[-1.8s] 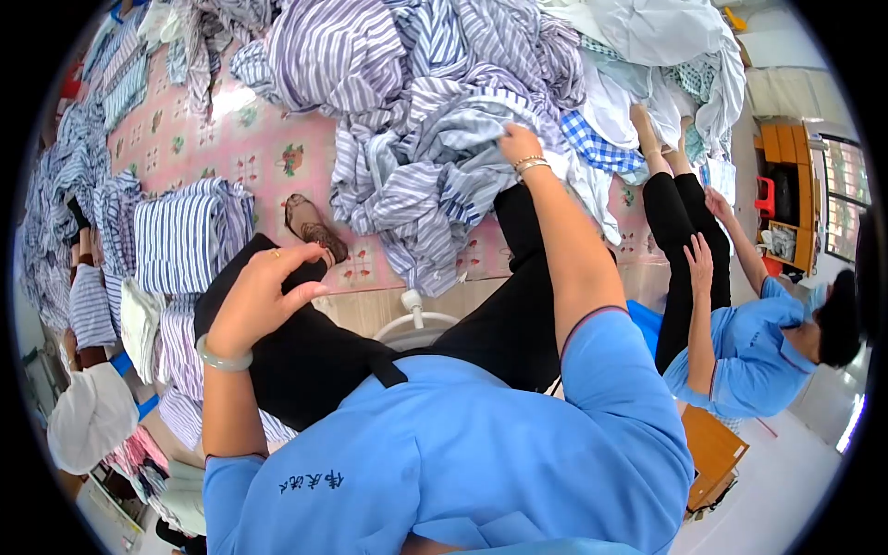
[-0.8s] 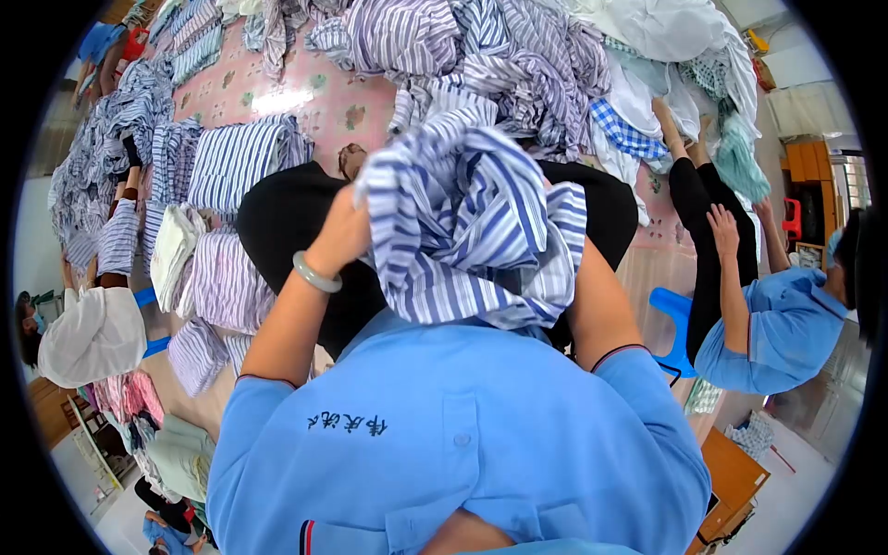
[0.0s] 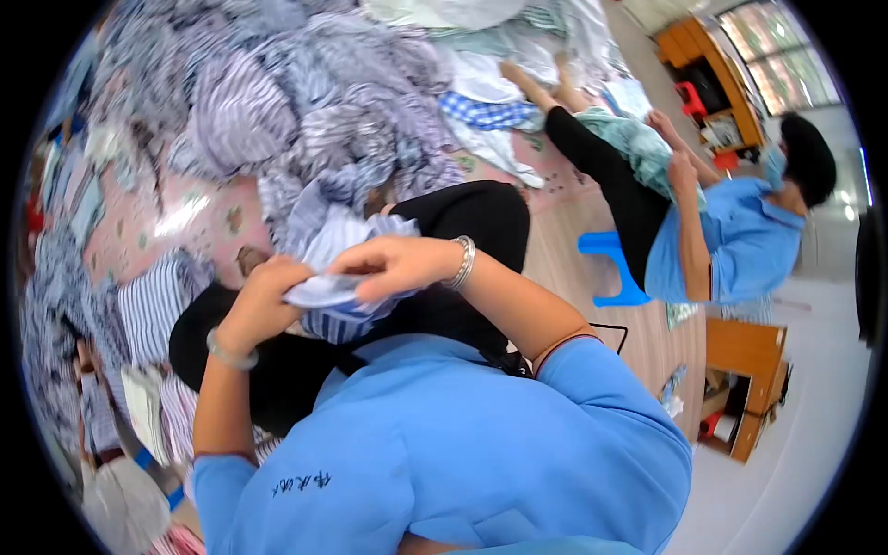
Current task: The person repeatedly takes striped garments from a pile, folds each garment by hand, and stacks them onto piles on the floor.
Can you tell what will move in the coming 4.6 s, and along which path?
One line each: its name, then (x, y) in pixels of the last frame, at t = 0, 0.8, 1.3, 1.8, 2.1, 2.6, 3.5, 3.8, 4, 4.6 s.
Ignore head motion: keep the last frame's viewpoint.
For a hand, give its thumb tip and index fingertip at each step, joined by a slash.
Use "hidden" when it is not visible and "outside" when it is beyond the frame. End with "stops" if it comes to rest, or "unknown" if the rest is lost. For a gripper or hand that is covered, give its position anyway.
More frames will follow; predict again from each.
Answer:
blue and white striped shirt: (344, 266) (339, 291) (358, 253) (298, 264) (278, 271) (377, 267) (260, 260) (262, 264) (276, 264) (267, 232)
left hand: (313, 307)/(317, 284) (259, 269)/(258, 276) (266, 332)/(257, 282) (227, 269)/(252, 244) (182, 234)/(215, 215) (376, 368)/(415, 362) (138, 274)/(160, 245) (130, 281)/(154, 251) (143, 267)/(164, 253) (102, 176)/(135, 150)
right hand: (352, 289)/(325, 272) (344, 269)/(345, 221) (394, 131)/(381, 132) (263, 89)/(255, 73) (296, 183)/(285, 185) (317, 226)/(301, 210) (478, 113)/(459, 97) (482, 123)/(467, 101) (502, 96)/(498, 80) (440, 55)/(433, 44)

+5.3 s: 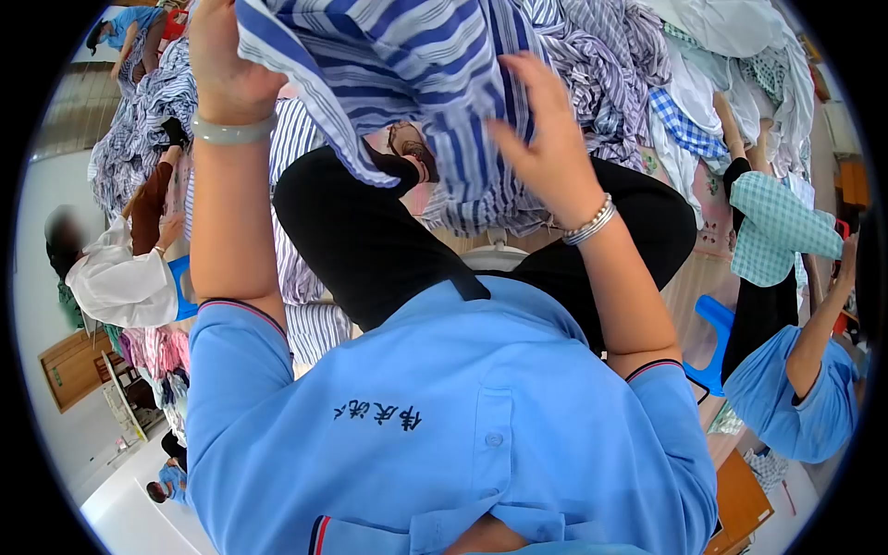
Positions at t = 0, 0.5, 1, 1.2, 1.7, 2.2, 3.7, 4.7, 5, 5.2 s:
blue and white striped shirt: (423, 90) (442, 91) (434, 134) (417, 137) (390, 158) (412, 135) (428, 144) (506, 138) (521, 140) (515, 136)
left hand: outside outside (291, 28)/(316, 28) (248, 47)/(280, 49) (243, 136)/(261, 115) (261, 100)/(275, 106) (289, 50)/(300, 49) (380, 139)/(391, 112) (436, 137)/(439, 124) (442, 131)/(436, 125)
right hand: (500, 117)/(518, 59) (502, 139)/(518, 115) (465, 295)/(479, 279) (554, 257)/(556, 251) (509, 152)/(512, 106) (561, 104)/(562, 102) (620, 153)/(627, 154) (665, 217)/(663, 206) (624, 207)/(629, 193) (553, 183)/(563, 173)

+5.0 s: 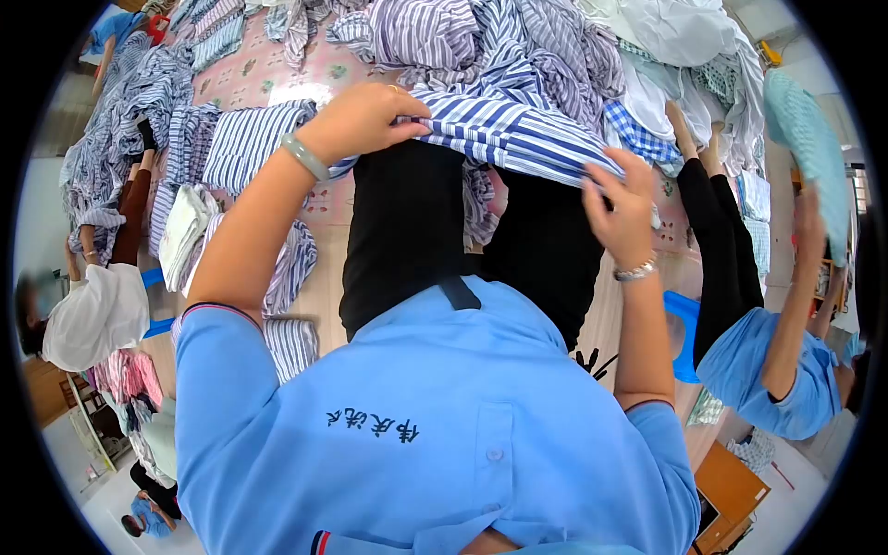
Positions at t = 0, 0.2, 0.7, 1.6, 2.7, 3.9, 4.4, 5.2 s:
blue and white striped shirt: (497, 128) (491, 124) (496, 127) (497, 131) (557, 132) (786, 119) (514, 155) (477, 148)
left hand: (421, 126)/(423, 115) (426, 120)/(421, 116) (411, 126)/(425, 117) (416, 130)/(424, 122) (370, 85)/(396, 68) unknown
right hand: (589, 184)/(593, 171) (525, 166)/(534, 157) (547, 170)/(554, 161) (618, 180)/(610, 170) (621, 214)/(626, 207) unknown

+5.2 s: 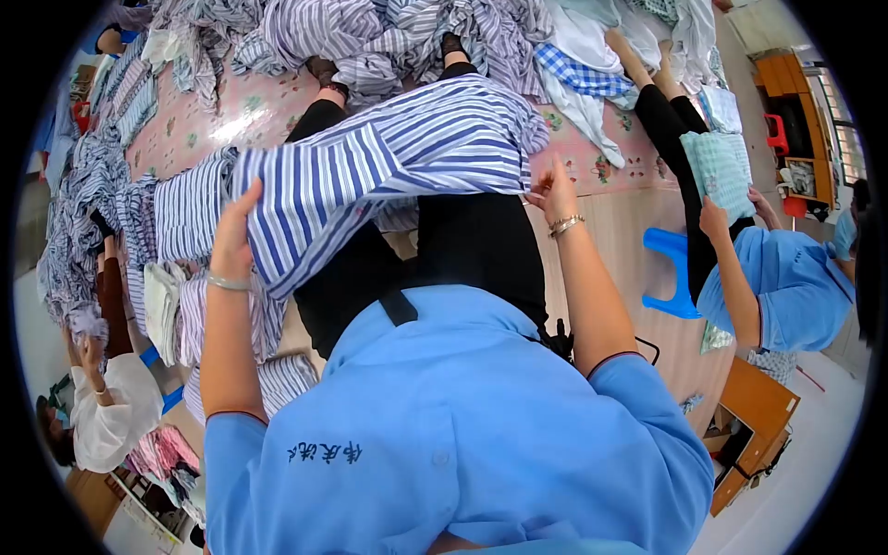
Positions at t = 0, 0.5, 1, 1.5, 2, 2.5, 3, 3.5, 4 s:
blue and white striped shirt: (388, 155) (323, 130) (390, 200) (370, 172) (379, 158) (403, 152) (406, 168) (398, 161) (380, 177)
left hand: (257, 182)/(275, 187) (128, 130)/(143, 120) (188, 283)/(194, 267) (178, 218)/(193, 211) (178, 206)/(194, 201) (135, 204)/(150, 188) (120, 240)/(133, 213) (115, 242)/(129, 215) (73, 130)/(82, 118)
right hand: (561, 155)/(538, 177) (575, 115)/(579, 111) (590, 218)/(594, 212) (588, 145)/(577, 154) (584, 108)/(572, 111) (619, 62)/(618, 68) (578, 197)/(571, 195) (566, 198)/(561, 192) (683, 79)/(673, 79)

